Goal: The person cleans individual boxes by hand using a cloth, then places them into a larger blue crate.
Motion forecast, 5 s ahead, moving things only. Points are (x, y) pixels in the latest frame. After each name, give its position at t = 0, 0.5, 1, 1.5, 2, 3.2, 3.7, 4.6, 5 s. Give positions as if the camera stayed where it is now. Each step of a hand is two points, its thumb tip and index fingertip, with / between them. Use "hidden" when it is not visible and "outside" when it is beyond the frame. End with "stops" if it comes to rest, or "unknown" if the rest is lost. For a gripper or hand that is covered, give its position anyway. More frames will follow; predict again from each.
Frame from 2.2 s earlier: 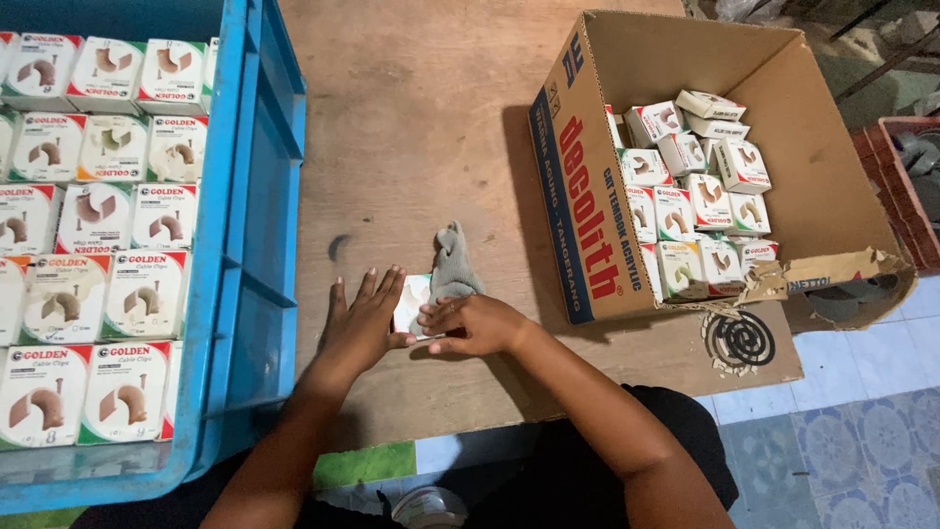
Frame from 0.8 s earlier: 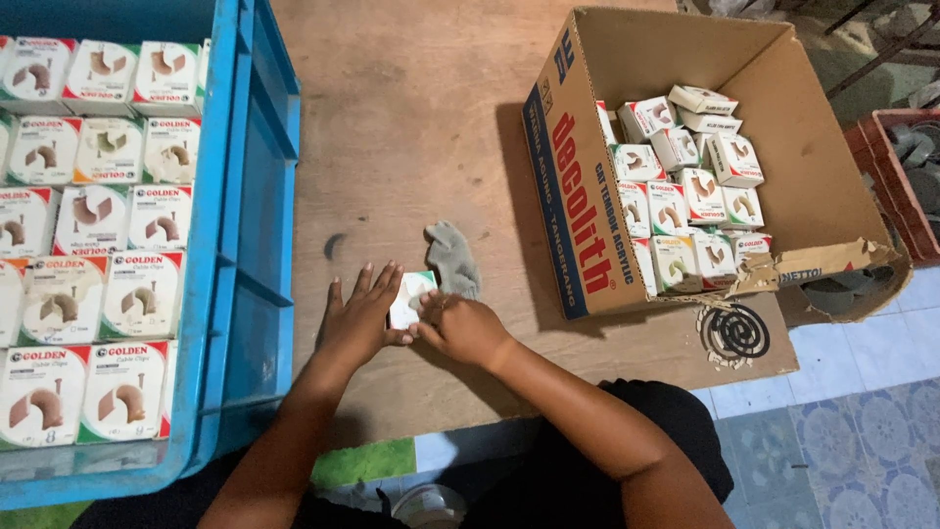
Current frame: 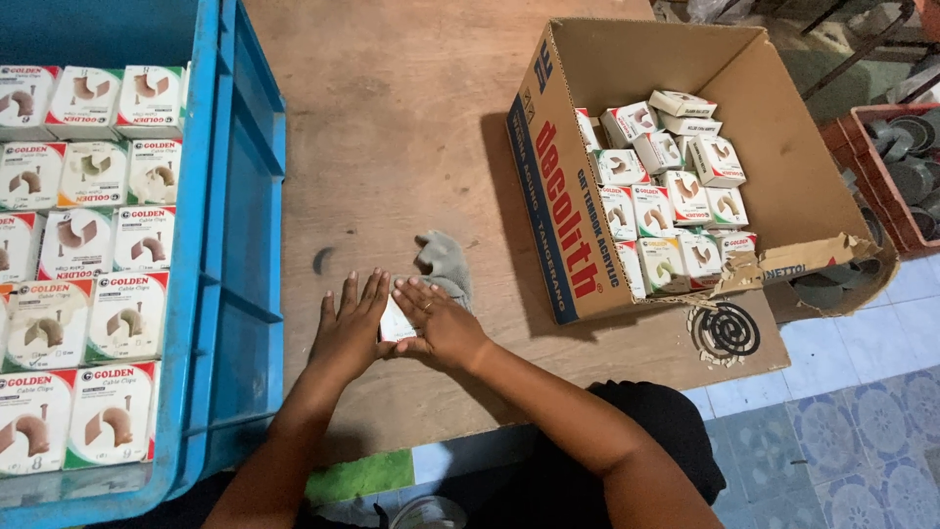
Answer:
grey glove used as a cloth: (445, 270) (439, 279) (432, 283) (443, 270) (452, 261) (453, 255) stops
small white Golden cable clips box: (399, 314) (405, 311) (399, 310) (396, 321) (405, 317) (409, 305) (406, 294) (407, 311) (409, 312)
left hand: (396, 344)/(383, 273) (397, 346)/(382, 274) (396, 353)/(385, 274) (396, 355)/(379, 270) (397, 354)/(386, 283) (394, 319)/(396, 282) (386, 307)/(391, 287) (408, 350)/(409, 317) (408, 346)/(401, 301)
right hand: (396, 354)/(394, 293) (416, 371)/(419, 342) (400, 373)/(387, 349) (394, 350)/(390, 294) (408, 353)/(402, 280) (416, 316)/(401, 290) (425, 301)/(417, 285) (442, 325)/(423, 312) (446, 297)/(438, 278)

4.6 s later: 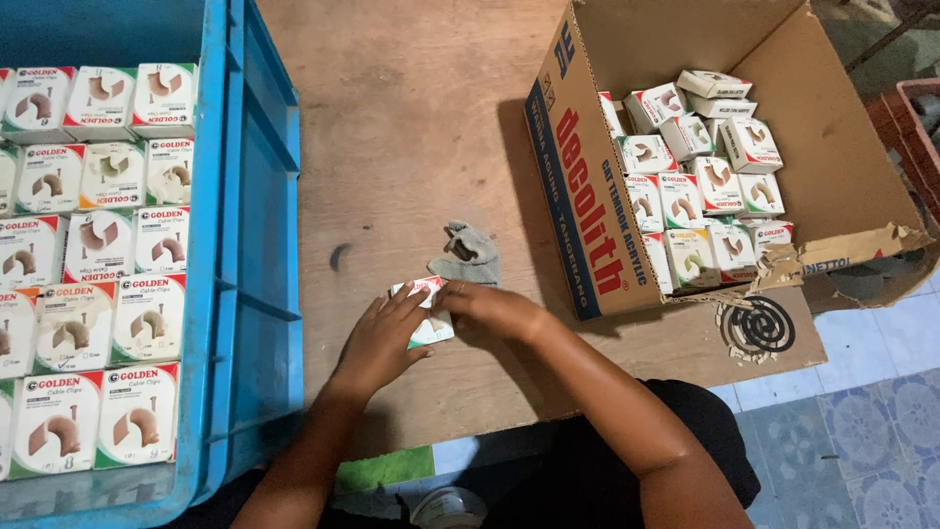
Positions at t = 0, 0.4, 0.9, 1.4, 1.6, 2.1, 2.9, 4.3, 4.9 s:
grey glove used as a cloth: (468, 256) (471, 249) (456, 265) (444, 266) (464, 260) (451, 266) (448, 278) (461, 266) (465, 274)
left hand: (426, 351)/(426, 317) (426, 346)/(418, 300) (424, 347)/(415, 299) (424, 350)/(412, 289) (421, 353)/(413, 289) (411, 354)/(410, 286) (394, 348)/(408, 282) (403, 352)/(396, 279) (410, 354)/(398, 284)
right hand: (460, 325)/(441, 312) (464, 295)/(456, 275) (447, 294)/(438, 287) (430, 338)/(418, 320) (418, 360)/(419, 301) (421, 365)/(411, 301) (414, 386)/(402, 326) (400, 359)/(401, 298) (416, 379)/(418, 318)

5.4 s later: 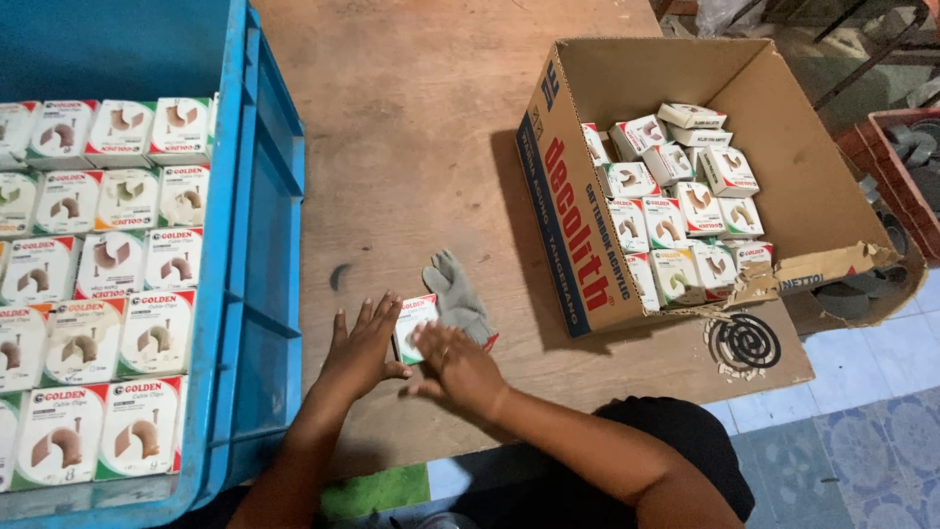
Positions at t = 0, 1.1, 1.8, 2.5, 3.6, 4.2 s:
grey glove used as a cloth: (457, 297) (467, 286) (464, 285) (460, 295) (464, 289) (471, 277)
right hand: (409, 388)/(414, 332) (415, 367)/(420, 306) (404, 365)/(408, 308) (416, 403)/(411, 341) (405, 380)/(408, 323) (427, 367)/(435, 291)

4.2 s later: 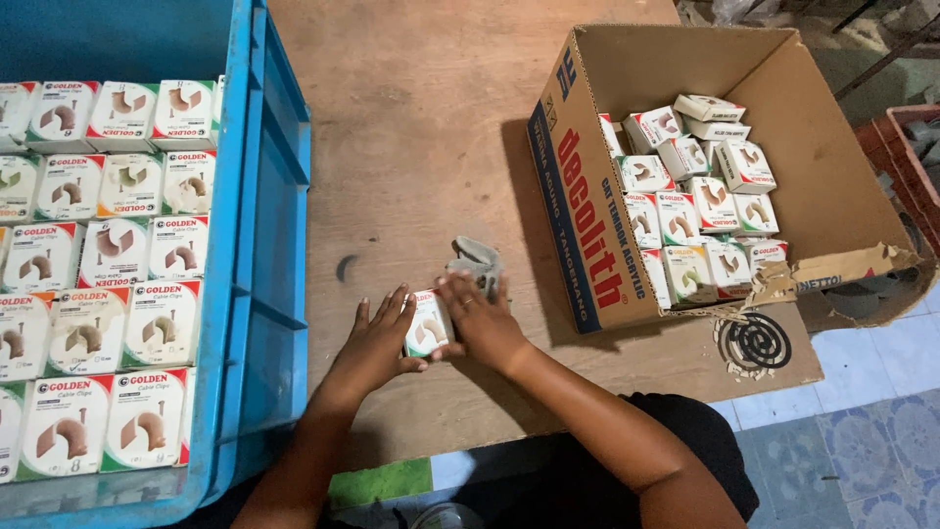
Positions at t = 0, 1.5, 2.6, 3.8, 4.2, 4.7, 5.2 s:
grey glove used as a cloth: (476, 267) hidden (495, 287) stops
small white Golden cable clips box: (427, 325) (316, 356) (151, 184) (170, 223) (155, 223) (150, 227) (174, 247)
left hand: (420, 365)/(411, 300) (286, 447)/(276, 333) (135, 234)/(123, 163) (111, 251)/(136, 194) (105, 244)/(141, 197) (123, 232)/(138, 182) (138, 224)/(126, 165)
right hand: (432, 358)/(441, 282) (360, 419)/(316, 311) (181, 222)/(176, 159) (216, 255)/(234, 215) (207, 253)/(231, 220) (167, 248)/(199, 203) (173, 233)/(143, 174)

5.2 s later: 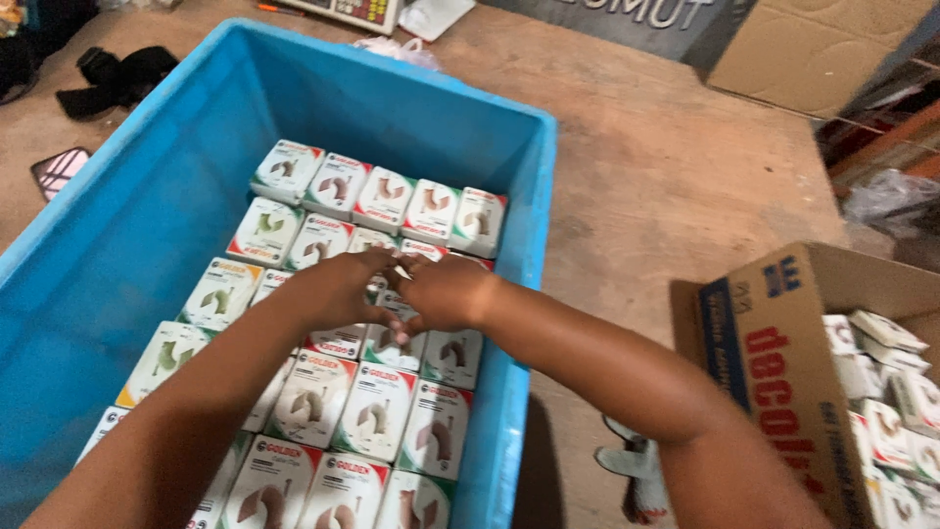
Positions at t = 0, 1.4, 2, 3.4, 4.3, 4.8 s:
small white Golden cable clips box: (886, 433) (886, 433) (886, 433) (765, 434) (767, 439) (811, 443)
left hand: (395, 327)/(392, 268) outside/(609, 476) outside/(636, 473) (770, 446)/(764, 377) (761, 465)/(757, 397) (795, 459)/(797, 396)
right hand: (406, 334)/(392, 273) outside/(611, 494) outside/(637, 491) (796, 474)/(788, 394) (801, 474)/(789, 413) (853, 478)/(842, 409)

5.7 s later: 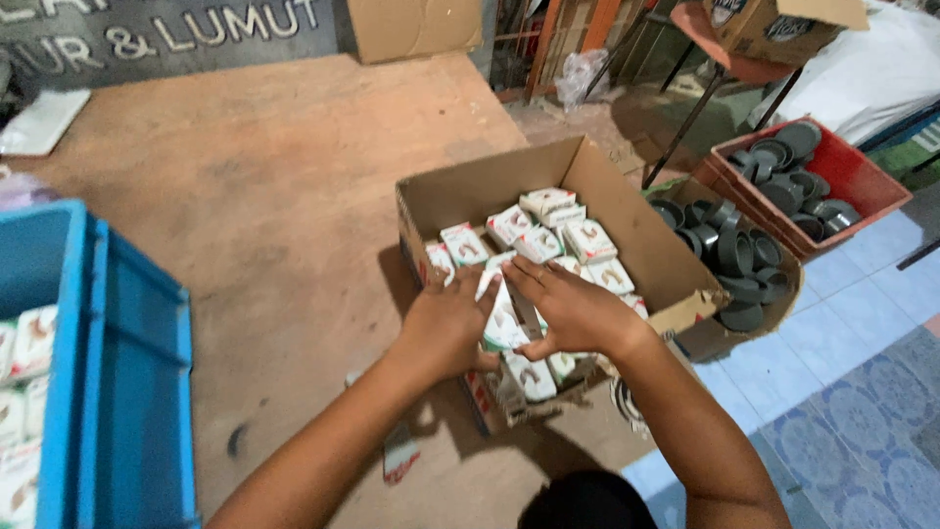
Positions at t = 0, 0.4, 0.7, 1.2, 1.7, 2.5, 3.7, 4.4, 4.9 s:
grey glove used as a cloth: (397, 445) (397, 445) (397, 445) (397, 445) (353, 412) (333, 463) (340, 447) (339, 442) (340, 449)
small white Golden cable clips box: (501, 306) (377, 420) (314, 478) (305, 501) (307, 497) (303, 495) (308, 492) (301, 498) (310, 498)
left hand: (493, 361)/(491, 281) (372, 476)/(370, 382) outside/(302, 444) outside/(296, 476) outside/(295, 478) outside/(297, 476) outside/(286, 472) outside/(279, 467) outside/(286, 477)
right hand: (521, 355)/(510, 266) (418, 464)/(391, 358) (349, 514)/(322, 420) outside/(313, 460) (360, 462)/(349, 451) (326, 525)/(308, 525) (316, 525)/(301, 506) outside/(298, 472) outside/(300, 499)

